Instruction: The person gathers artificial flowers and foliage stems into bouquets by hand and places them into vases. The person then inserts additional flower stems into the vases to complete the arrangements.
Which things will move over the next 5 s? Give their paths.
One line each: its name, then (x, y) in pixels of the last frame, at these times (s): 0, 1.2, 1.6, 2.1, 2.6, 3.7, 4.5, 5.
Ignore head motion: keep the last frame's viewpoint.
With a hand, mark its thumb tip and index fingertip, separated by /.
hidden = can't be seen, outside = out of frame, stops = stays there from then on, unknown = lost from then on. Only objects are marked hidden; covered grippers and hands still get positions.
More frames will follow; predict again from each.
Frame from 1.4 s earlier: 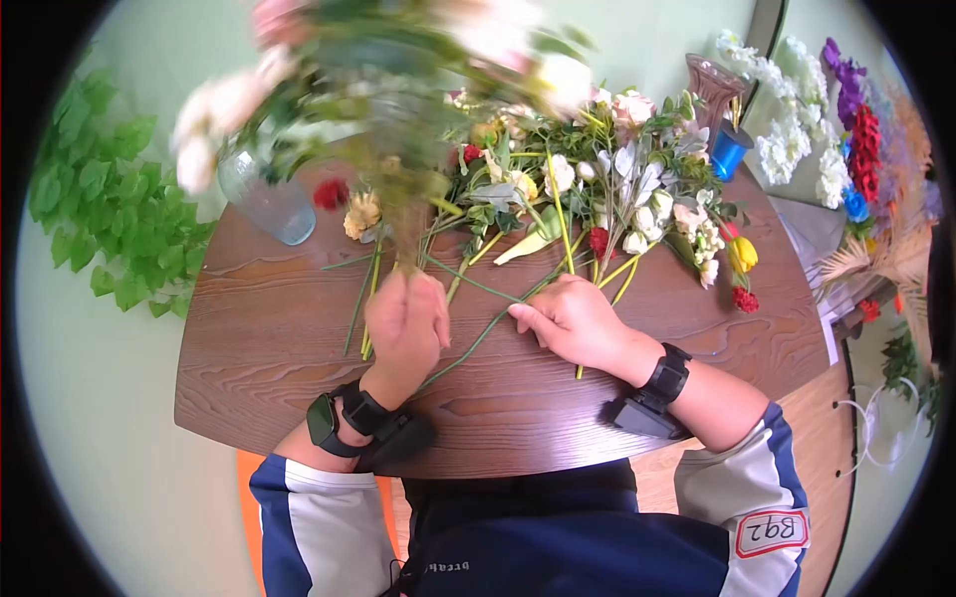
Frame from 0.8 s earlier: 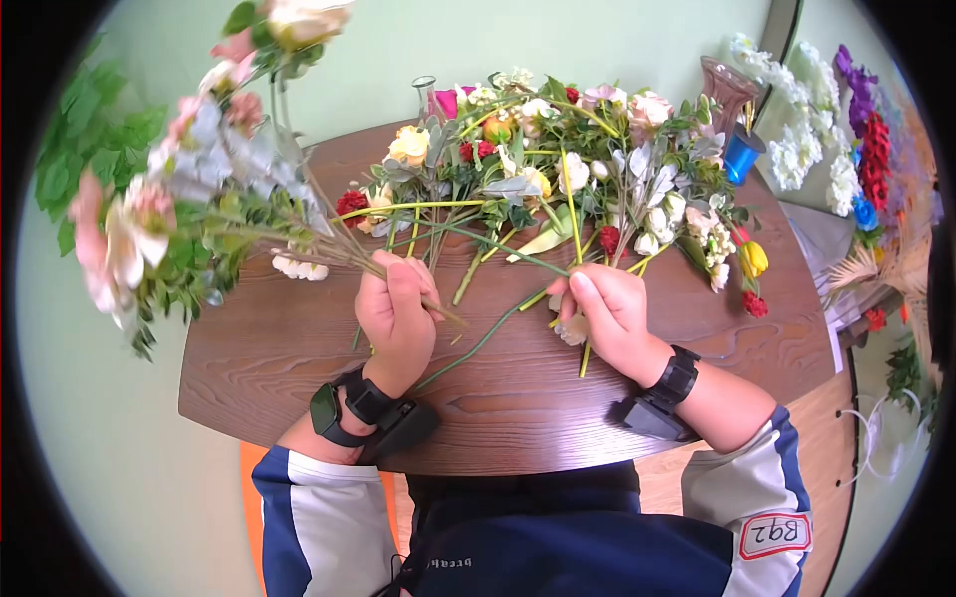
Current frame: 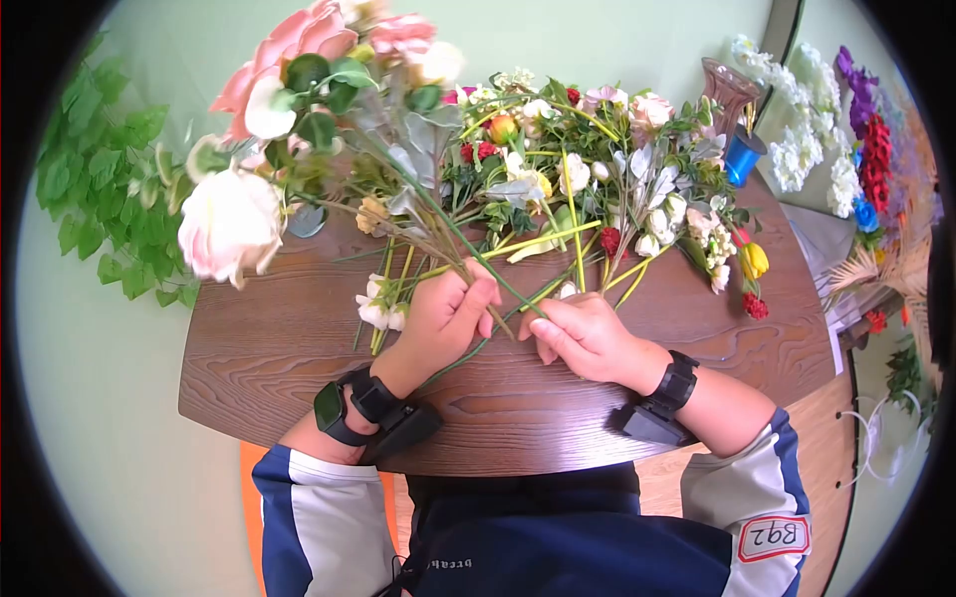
mixed pink and white flower bouquet: (329, 142) (301, 162) (339, 160) (420, 167) (512, 200) (359, 138) (435, 108) (461, 103)
dark red daisy stem: hidden hidden (270, 111) (399, 62) (539, 71) (175, 180) (357, 37) (384, 13)
cream peony stem: (530, 185) (527, 182) (790, 122) (613, 95) (682, 135) (460, 192) (529, 103) (600, 129)
red tulip: (741, 237) (741, 237) (741, 237) (741, 237) (741, 237) (741, 237) (741, 237) (722, 185)
left hand: (487, 281)/(492, 303) (459, 253)/(466, 269) (492, 276)/(497, 289) (525, 322)/(526, 316) (540, 360)/(540, 361) (442, 241)/(425, 279) (474, 253)/(449, 288) (455, 244)/(456, 272)
right hand: (535, 323)/(533, 337) (564, 265)/(569, 259) (590, 249)/(571, 250) (531, 311)/(525, 299) (522, 349)/(558, 339) (522, 335)/(527, 332) (547, 306)/(550, 302) (751, 198)/(754, 203)

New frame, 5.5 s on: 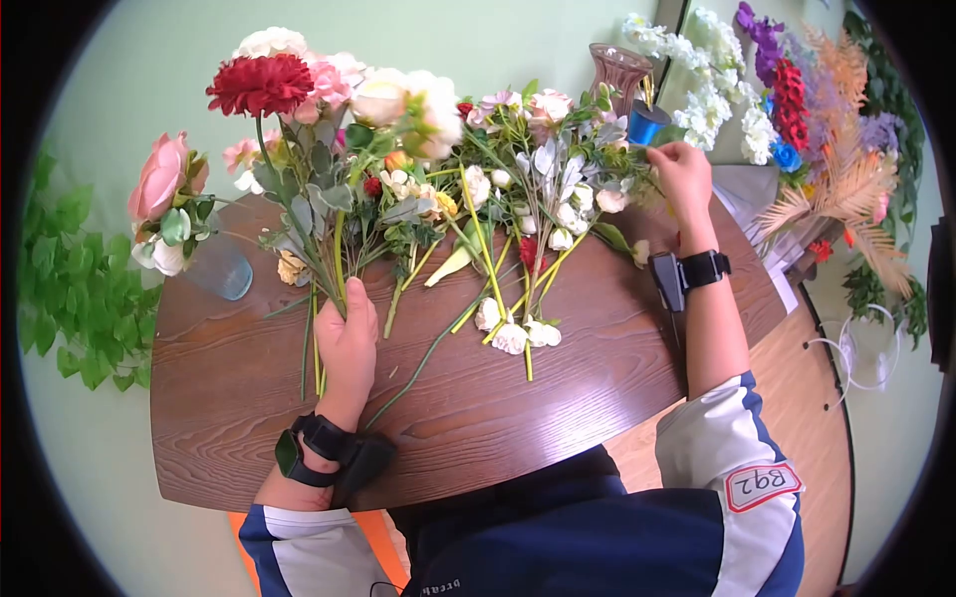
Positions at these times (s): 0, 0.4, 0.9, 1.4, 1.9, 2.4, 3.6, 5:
mixed pink and white flower bouquet: (306, 164) (317, 156) (286, 166) (483, 184) (349, 156) (310, 186) (215, 217) (328, 173)
dark red daisy stem: (260, 85) (315, 95) (193, 118) (572, 130) (430, 72) (281, 154) (245, 89) (370, 71)
cream peony stem: (415, 109) (448, 124) (391, 99) (604, 207) (497, 122) (397, 150) (289, 115) (431, 126)
yellow tulip: (663, 220) (661, 204) (655, 177) (573, 133) (483, 99) (400, 78) hidden (475, 104)
red tulip: (562, 96) (484, 31) (464, 235) (464, 235) (464, 235) (467, 247) (602, 494) (613, 210)
left hand: (354, 282)/(361, 321) (352, 282)/(362, 320) (341, 282)/(353, 317) (465, 381)/(463, 354) (402, 309)/(427, 316) (405, 310)/(389, 330) (345, 278)/(364, 289) (387, 319)/(412, 321)
right hand: (653, 151)/(661, 156) (688, 126)/(685, 128) (581, 162)/(587, 160) (529, 244)/(524, 230) (537, 216)/(540, 149) (514, 252)/(475, 221) (551, 488)/(537, 454) (472, 288)/(505, 217)

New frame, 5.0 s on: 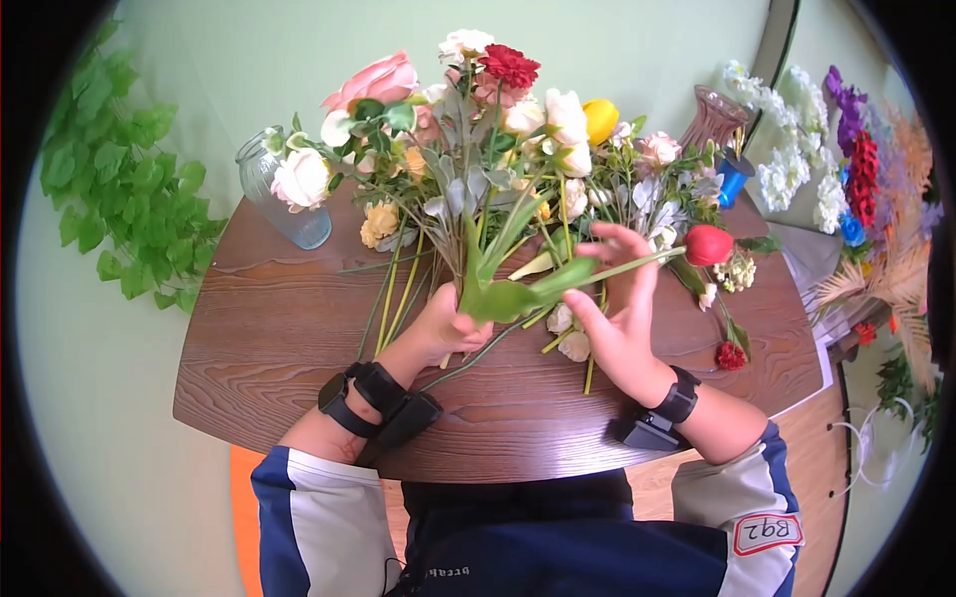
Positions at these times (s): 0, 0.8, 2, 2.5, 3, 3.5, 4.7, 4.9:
mixed pink and white flower bouquet: (448, 149) (536, 166) (512, 177) (431, 166) (321, 240) (349, 208) (321, 227) (323, 197)
dark red daisy stem: (508, 66) (658, 149) (658, 154) (451, 209) (289, 331) (271, 252) (249, 306) (257, 222)
cream peony stem: (556, 131) (645, 197) (692, 228) (571, 249) (400, 345) (402, 331) (401, 325) (370, 283)
yellow tulip: (597, 121) hidden (704, 175) (615, 120) (430, 140) (494, 148) (430, 153) (473, 112)
red tulip: (708, 246) (735, 234) (288, 236) (235, 233) (196, 347) (191, 238) (176, 352) (170, 289)
left hand: (479, 299)/(495, 308) (527, 340)/(513, 278) (525, 368)/(529, 320) (442, 332)/(453, 227) (451, 266)/(449, 245) (438, 313)/(443, 282) (437, 294)/(436, 280) (427, 272)/(433, 272)
right hand: (567, 289)/(610, 231) (596, 282)/(583, 269) (482, 362)/(476, 296) (455, 287)/(450, 283) (436, 320)/(433, 284) (428, 356)/(415, 333) (441, 344)/(430, 286) (442, 342)/(432, 272)

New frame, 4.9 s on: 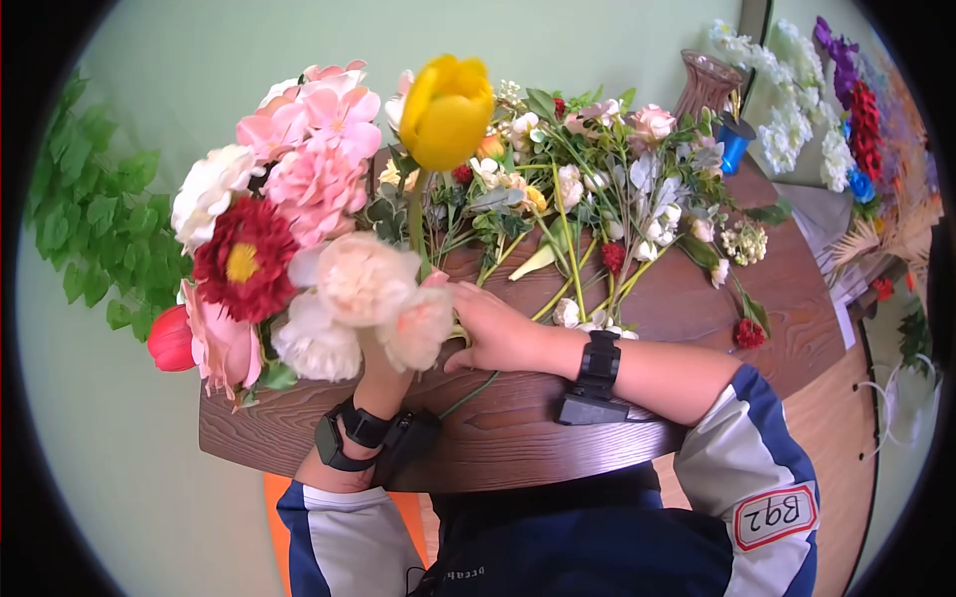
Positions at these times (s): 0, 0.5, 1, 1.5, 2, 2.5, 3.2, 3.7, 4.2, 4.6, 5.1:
mixed pink and white flower bouquet: (306, 224) (338, 211) (331, 203) (330, 201) (354, 235) (391, 303) (379, 185) (283, 187) (281, 174) (243, 172) (332, 152)
dark red daisy stem: (245, 260) (269, 227) (315, 123) (357, 71) (354, 243) (332, 512) (378, 67) (292, 85) (202, 119) (157, 145) hidden
cream peony stem: (366, 303) (387, 303) (436, 168) (446, 101) (478, 218) (470, 189) (458, 148) (272, 251) (274, 261) (212, 246) (297, 184)
yellow tulip: (447, 112) (473, 101) (384, 68) (392, 41) (417, 87) (528, 435) (573, 76) (212, 163) (183, 203) (136, 207) (252, 99)
red tulip: (172, 339) (186, 302) (184, 362) (194, 405) (191, 381) (178, 380) (192, 408) (117, 298) (90, 336) (85, 303) (156, 170)
left hand: (422, 284)/(428, 283) (433, 303)/(422, 289) (456, 308)/(441, 261) (497, 342)/(460, 246) (466, 312)/(449, 308) (467, 353)/(457, 306) (503, 344)/(486, 283) (441, 286)/(433, 305) (433, 300)/(421, 315) (389, 277)/(384, 296) (431, 297)/(420, 304)
right hand: (448, 352)/(428, 283) (447, 359)/(438, 311) (436, 336)/(425, 314) (442, 332)/(428, 316) (448, 346)/(444, 333) (434, 358)/(422, 337) (444, 336)/(424, 298) (443, 371)/(440, 359) (435, 380)/(451, 374) (437, 360)/(443, 359) (439, 376)/(444, 374)

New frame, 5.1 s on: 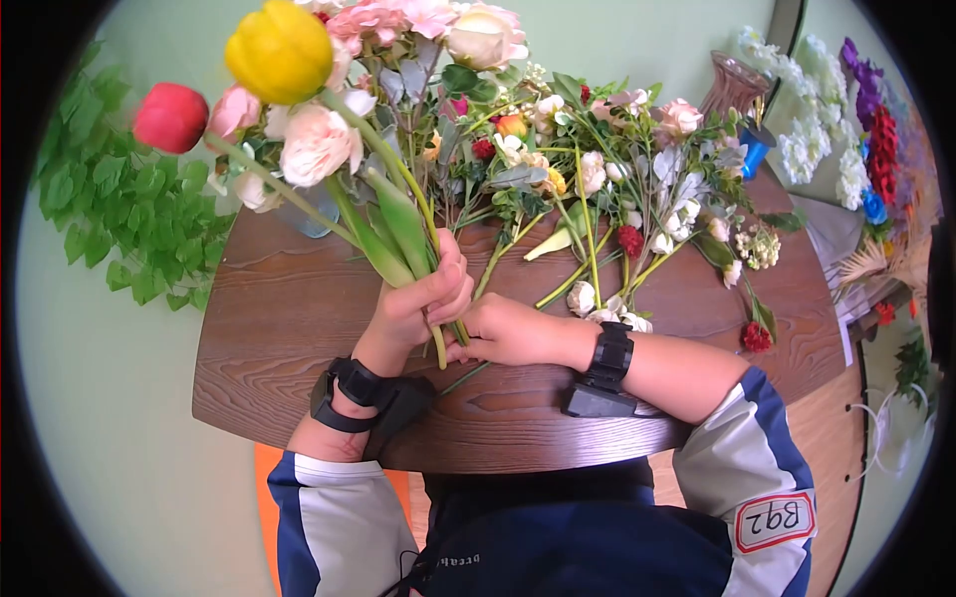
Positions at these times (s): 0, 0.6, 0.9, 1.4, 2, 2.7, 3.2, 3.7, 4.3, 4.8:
mixed pink and white flower bouquet: (358, 112) (390, 114) (337, 129) (344, 120) (346, 114) (322, 107) (320, 138) (400, 169) (344, 133) (380, 128)
dark red daisy stem: hidden hidden hidden hidden hidden (262, 25) (236, 103) (357, 171) (275, 104) (346, 82)
cream peony stem: (318, 142) (358, 130) (315, 164) (345, 142) (317, 125) (278, 147) (324, 214) (439, 231) (342, 187) (420, 185)
yellow tulip: (279, 52) (355, 40) (278, 76) (320, 41) (286, 39) (230, 67) (283, 141) (503, 275) (329, 112) (449, 112)
red tulip: (170, 118) (216, 65) (145, 161) (103, 189) (118, 150) (93, 219) (142, 240) (313, 351) (187, 161) (278, 127)
orange tulip: (509, 125) (509, 125) (509, 125) (509, 125) (509, 125) (509, 125) (509, 125) (511, 125) (513, 124) outside
left hand: (452, 266)/(439, 273) (464, 272)/(451, 280) (462, 262)/(446, 271) (460, 270)/(445, 272) (442, 264)/(434, 276) (435, 263)/(422, 279) (453, 270)/(428, 276) (482, 285)/(454, 292) (464, 258)/(440, 274) (480, 263)/(456, 277)
right hand: (448, 352)/(453, 351) (458, 362)/(473, 334) (454, 364)/(458, 316) (449, 360)/(465, 322) (450, 361)/(474, 328) (450, 356)/(476, 329) (463, 318)/(492, 305) (556, 227)/(570, 218) (566, 223)/(583, 210) (583, 134)/(597, 135)

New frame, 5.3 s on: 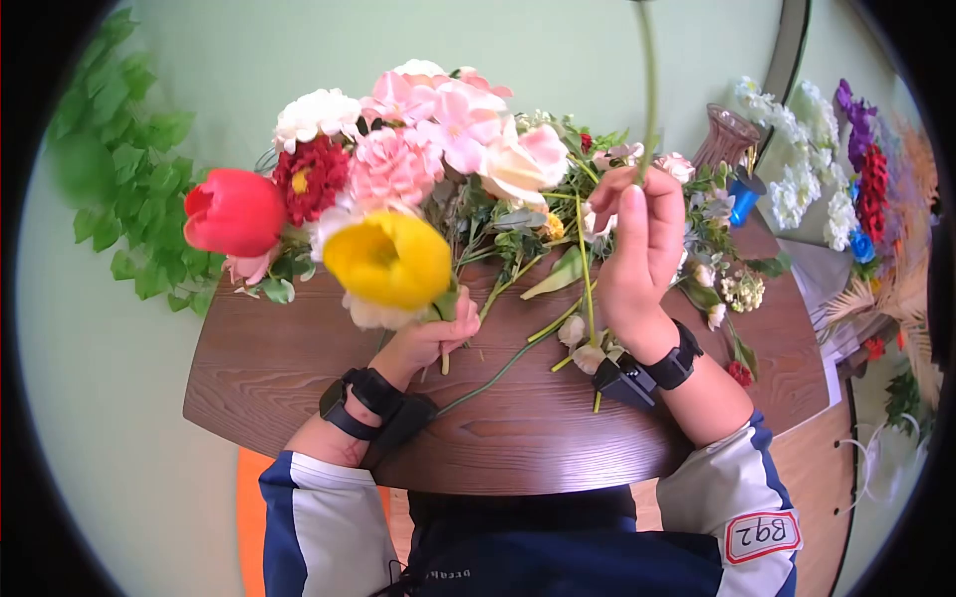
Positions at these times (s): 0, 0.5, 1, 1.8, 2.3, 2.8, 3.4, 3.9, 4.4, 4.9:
mixed pink and white flower bouquet: (396, 179) (392, 169) (394, 175) (433, 167) (436, 169) (389, 148) (371, 155) (365, 154) (373, 155) (377, 157)
dark red daisy stem: (308, 179) (348, 137) (367, 117) (465, 96) (413, 107) (373, 91) (354, 98) (352, 99) (357, 95) (368, 92)
cream peony stem: (373, 291) (406, 236) (409, 211) (440, 175) (403, 176) (382, 198) (369, 180) (367, 178) (374, 176) (397, 166)
yellow tulip: (388, 260) (439, 175) (445, 214) (485, 198) (390, 229) (402, 146) (386, 128) (384, 126) (391, 123) (415, 111)
red tulip: (235, 212) (265, 206) (268, 245) (376, 262) (255, 245) (283, 143) (280, 128) (276, 128) (280, 126) (287, 116)
orange tulip: (567, 61) (572, 97) (501, 134) (549, 156) (545, 196) (477, 129) (453, 118) (450, 118) (455, 116) (460, 106)
pale pink rose spray with gray foliage: (680, 194) (680, 194) (680, 194) (680, 194) (680, 194) (680, 194) (675, 201) (663, 160) (740, 80) (594, 179)
left hand: (476, 325)/(451, 329) (484, 305)/(486, 287) (490, 320)/(493, 299) (494, 309)/(487, 303) (478, 310)/(484, 288) (457, 271)/(450, 286) (454, 262)/(450, 281) (450, 263)/(448, 278) (456, 268)/(448, 278) (453, 265)/(457, 274)
right hand: (625, 193)/(614, 185) (497, 264)/(496, 278) (488, 281)/(494, 287) (504, 259)/(512, 258) (497, 275)/(500, 274) (588, 187)/(598, 173) (648, 222)/(677, 206) (663, 204)/(675, 184) (723, 132)/(745, 104) (561, 275)/(611, 231)

